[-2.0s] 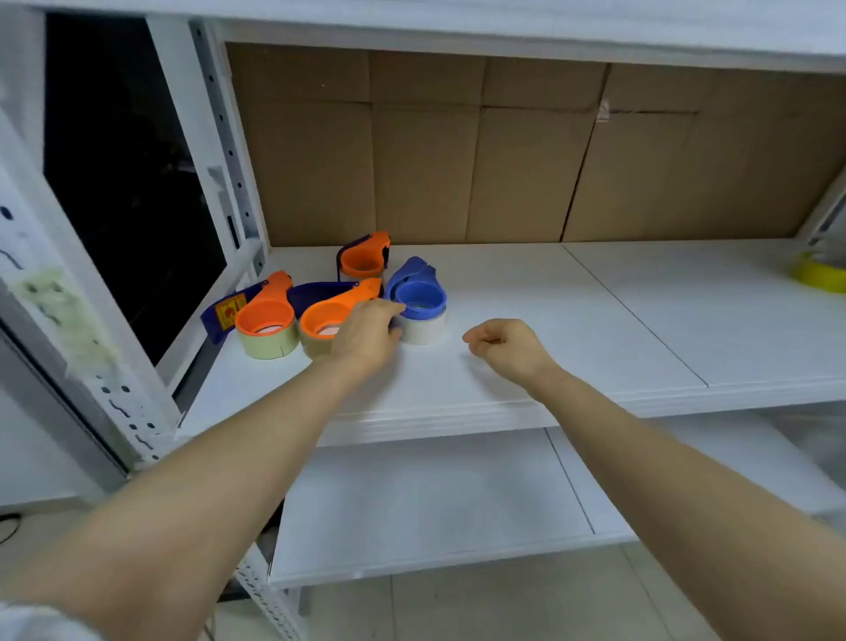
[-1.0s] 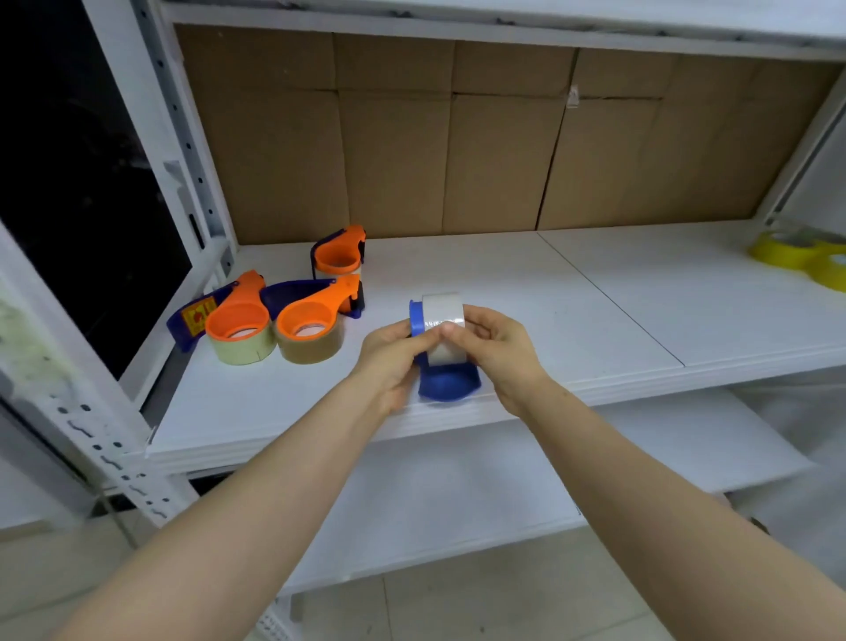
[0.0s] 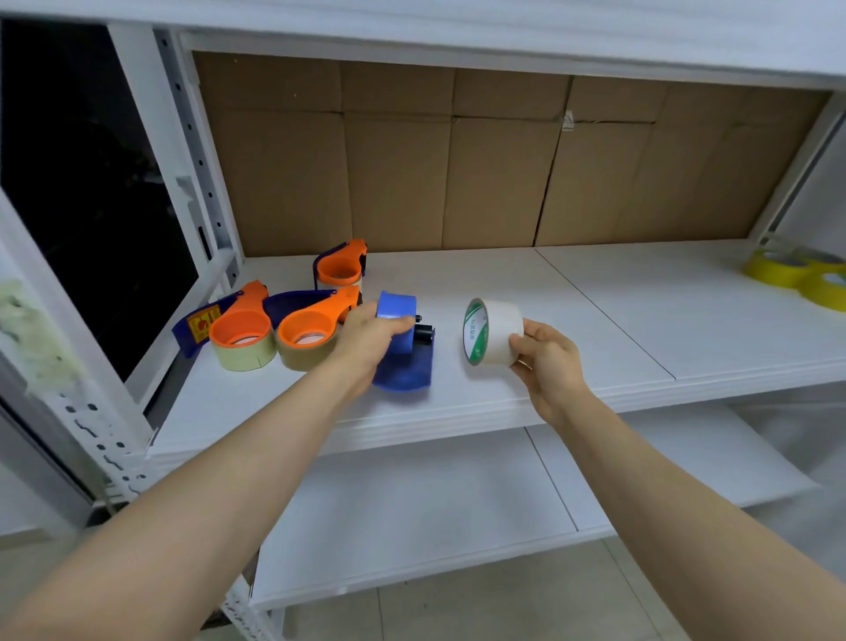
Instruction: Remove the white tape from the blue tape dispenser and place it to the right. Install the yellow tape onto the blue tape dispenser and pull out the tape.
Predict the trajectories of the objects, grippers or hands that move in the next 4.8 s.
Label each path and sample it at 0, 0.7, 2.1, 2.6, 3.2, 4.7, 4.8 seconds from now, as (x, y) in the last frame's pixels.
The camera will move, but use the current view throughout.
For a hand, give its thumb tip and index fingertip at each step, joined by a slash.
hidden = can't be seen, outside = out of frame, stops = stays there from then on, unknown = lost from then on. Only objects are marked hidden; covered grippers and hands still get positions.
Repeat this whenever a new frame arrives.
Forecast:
white tape roll: (492, 332) (469, 340) outside outside (829, 277) outside outside
yellow tape roll: (827, 288) (827, 288) (827, 288) (827, 288) (830, 296) outside outside
left hand: (412, 318)/(410, 310) (402, 348)/(393, 337) outside/(839, 309) outside/(837, 285) (828, 281)/(821, 274) outside outside
right hand: (512, 342)/(506, 325) (482, 356)/(475, 339) outside outside outside outside outside

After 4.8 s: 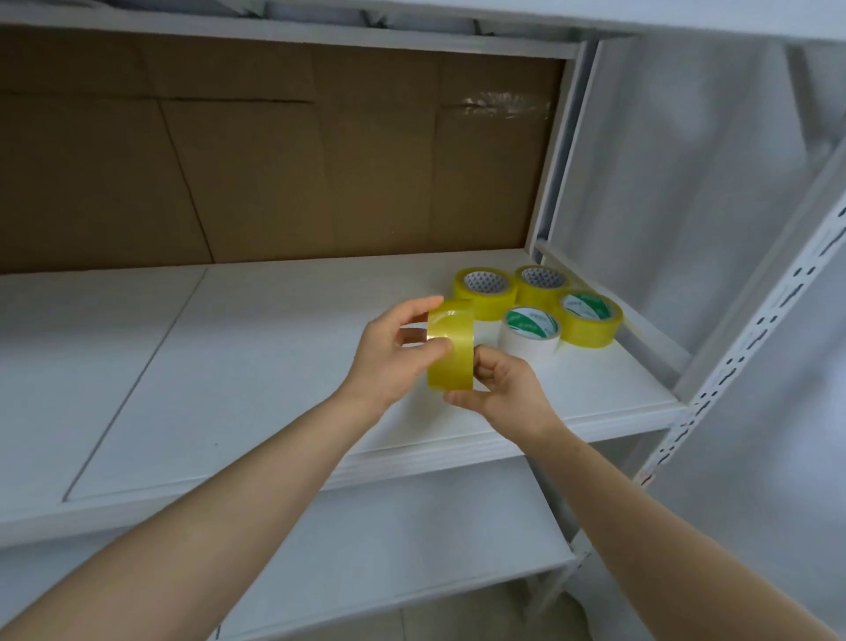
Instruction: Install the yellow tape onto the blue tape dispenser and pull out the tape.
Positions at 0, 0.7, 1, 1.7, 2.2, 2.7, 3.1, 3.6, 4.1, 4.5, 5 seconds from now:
yellow tape roll: (451, 345) (442, 353) (436, 348) (405, 349) (231, 379) outside outside outside outside outside outside
left hand: (447, 337)/(445, 300) (428, 327)/(432, 324) (431, 316)/(432, 319) (394, 309)/(394, 303) (202, 349)/(201, 334) outside outside outside outside outside outside
right hand: (442, 397)/(443, 369) (431, 387)/(427, 358) (428, 372)/(420, 345) (398, 360)/(386, 347) (217, 385)/(217, 392) outside outside outside outside outside outside

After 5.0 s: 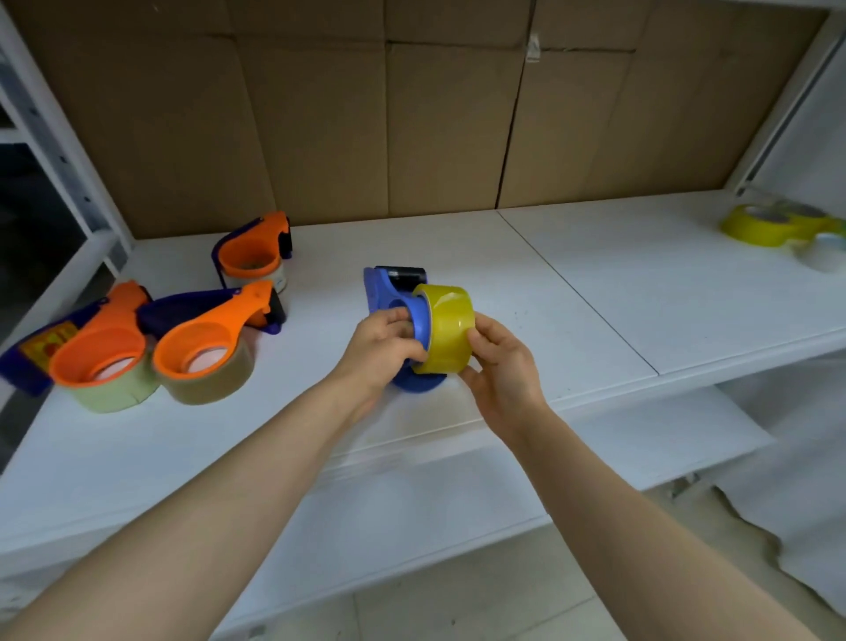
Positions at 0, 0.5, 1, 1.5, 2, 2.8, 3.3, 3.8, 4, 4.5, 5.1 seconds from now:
blue tape dispenser: (406, 321) (410, 326) (410, 326) (418, 326) (416, 340) (429, 372) stops
yellow tape roll: (443, 329) (442, 338) (440, 342) (449, 344) (447, 347) (424, 355) (420, 358) (419, 360) stops
left hand: (420, 363)/(428, 322) (437, 364)/(453, 333) (458, 363)/(448, 326) (467, 366)/(460, 334) (467, 380)/(459, 343) (443, 358)/(438, 344) (425, 345)/(434, 344) (422, 344)/(427, 350) (409, 310)/(417, 347) (411, 311)/(414, 353) (412, 318)/(417, 341)
right hand: (464, 333)/(452, 317) (467, 344)/(451, 322) (459, 327)/(448, 303) (466, 317)/(466, 315) (462, 307)/(459, 305) (463, 285)/(461, 287) (441, 294)/(446, 291) (468, 298)/(471, 307) (484, 296)/(485, 303) (475, 346)/(491, 350) (472, 332)/(492, 334)

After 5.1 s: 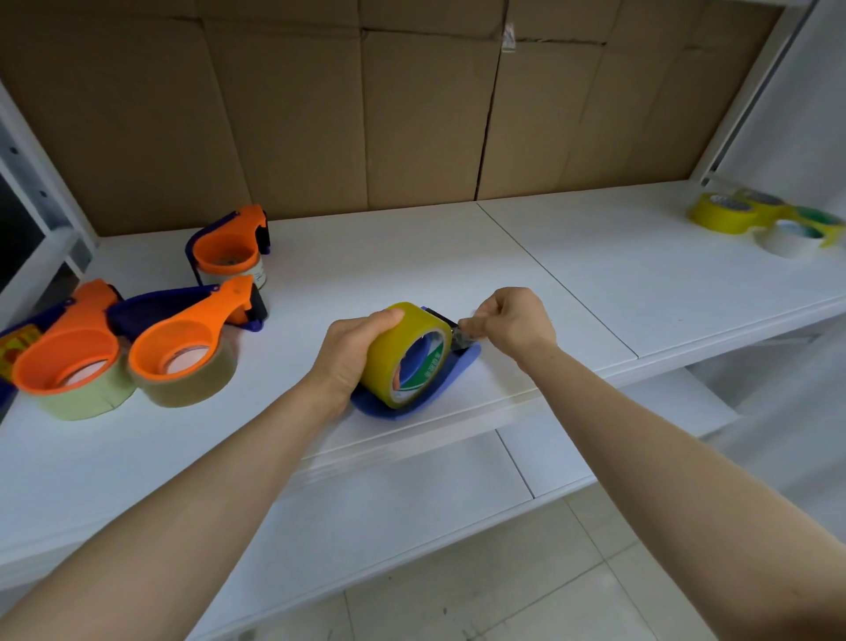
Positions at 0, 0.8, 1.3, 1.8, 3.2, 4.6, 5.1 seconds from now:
blue tape dispenser: (420, 367) (420, 368) (415, 363) (410, 358) (407, 319) (383, 324) (379, 324)
yellow tape roll: (408, 355) (411, 355) (395, 352) (392, 350) (375, 319) (366, 367) (368, 367)
left hand: (401, 310)/(407, 333) (406, 293)/(405, 339) (387, 308)/(397, 331) (394, 317)/(393, 337) (343, 270)/(359, 331) (371, 250)/(367, 260) (356, 253)/(365, 260)
right hand: (459, 322)/(479, 324) (442, 291)/(458, 298) (459, 277)/(468, 291) (469, 271)/(478, 284) (407, 302)/(412, 310) (371, 259)/(384, 278) (391, 280)/(402, 283)

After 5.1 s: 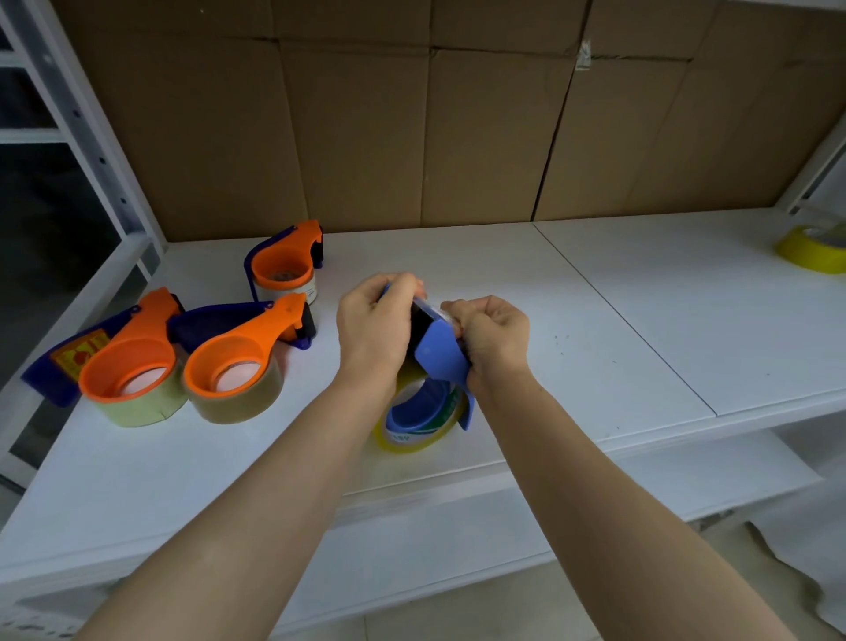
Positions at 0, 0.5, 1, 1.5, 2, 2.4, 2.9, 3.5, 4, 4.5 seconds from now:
blue tape dispenser: (434, 363) (439, 352) (465, 339) (490, 334) (496, 339) (493, 341) (490, 337) (489, 342) (487, 342) (502, 346)
yellow tape roll: (418, 408) (420, 404) (437, 390) (453, 375) (455, 376) (454, 376) (450, 376) (443, 385) (444, 386) (454, 387)
left hand: (415, 285)/(424, 295) (475, 347)/(411, 260) (503, 321)/(468, 275) (539, 331)/(497, 272) (534, 327)/(494, 260) (538, 331)/(500, 275) (532, 328)/(492, 258) (530, 346)/(510, 262) (527, 348)/(485, 247) (546, 351)/(516, 262)
right hand: (446, 312)/(459, 318) (465, 248)/(475, 273) (464, 137)/(481, 145) (534, 142)/(543, 151) (521, 150)/(536, 159) (535, 126)/(554, 151) (577, 187)/(581, 208) (541, 318)/(546, 303) (516, 285)/(502, 304) (526, 285)/(544, 275)

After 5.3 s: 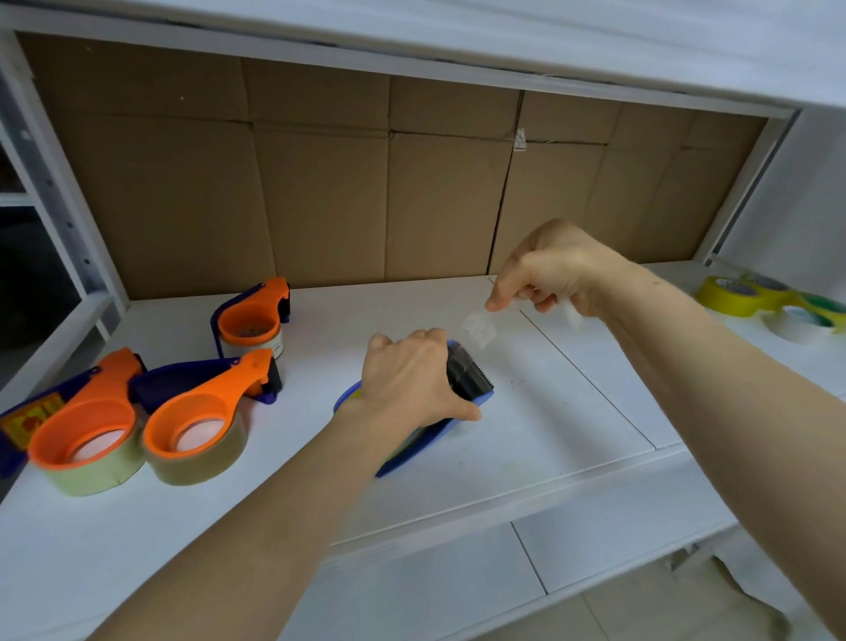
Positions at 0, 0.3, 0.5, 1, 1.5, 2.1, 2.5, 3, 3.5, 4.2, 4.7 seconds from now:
blue tape dispenser: (430, 403) (430, 393) (438, 397) (410, 394) (358, 407) (367, 405) (363, 398) (374, 398) (357, 382) (464, 384) (471, 399)
yellow tape roll: (400, 437) (401, 428) (404, 438) (376, 440) (341, 456) (349, 451) (346, 449) (357, 448) (352, 428) (456, 432) (459, 445)
strip of clear tape: hidden hidden hidden hidden hidden hidden hidden hidden (459, 372) (571, 532) (568, 529)
left hand: (482, 403)/(447, 345) (480, 393)/(442, 322) (481, 395)/(451, 333) (447, 408)/(416, 308) (373, 404)/(365, 341) (385, 389)/(368, 331) (383, 392)/(357, 301) (402, 396)/(372, 324) (371, 363)/(335, 321) (488, 365)/(439, 313) (505, 397)/(453, 322)
right hand: (490, 313)/(501, 293) (514, 308)/(544, 276) (517, 320)/(536, 296) (440, 366)/(463, 366) (367, 354)/(374, 367) (376, 362)/(386, 370) (388, 342)/(404, 371) (390, 363)/(386, 368) (477, 356)/(467, 361) (548, 479)/(574, 517) (572, 391)/(560, 381)

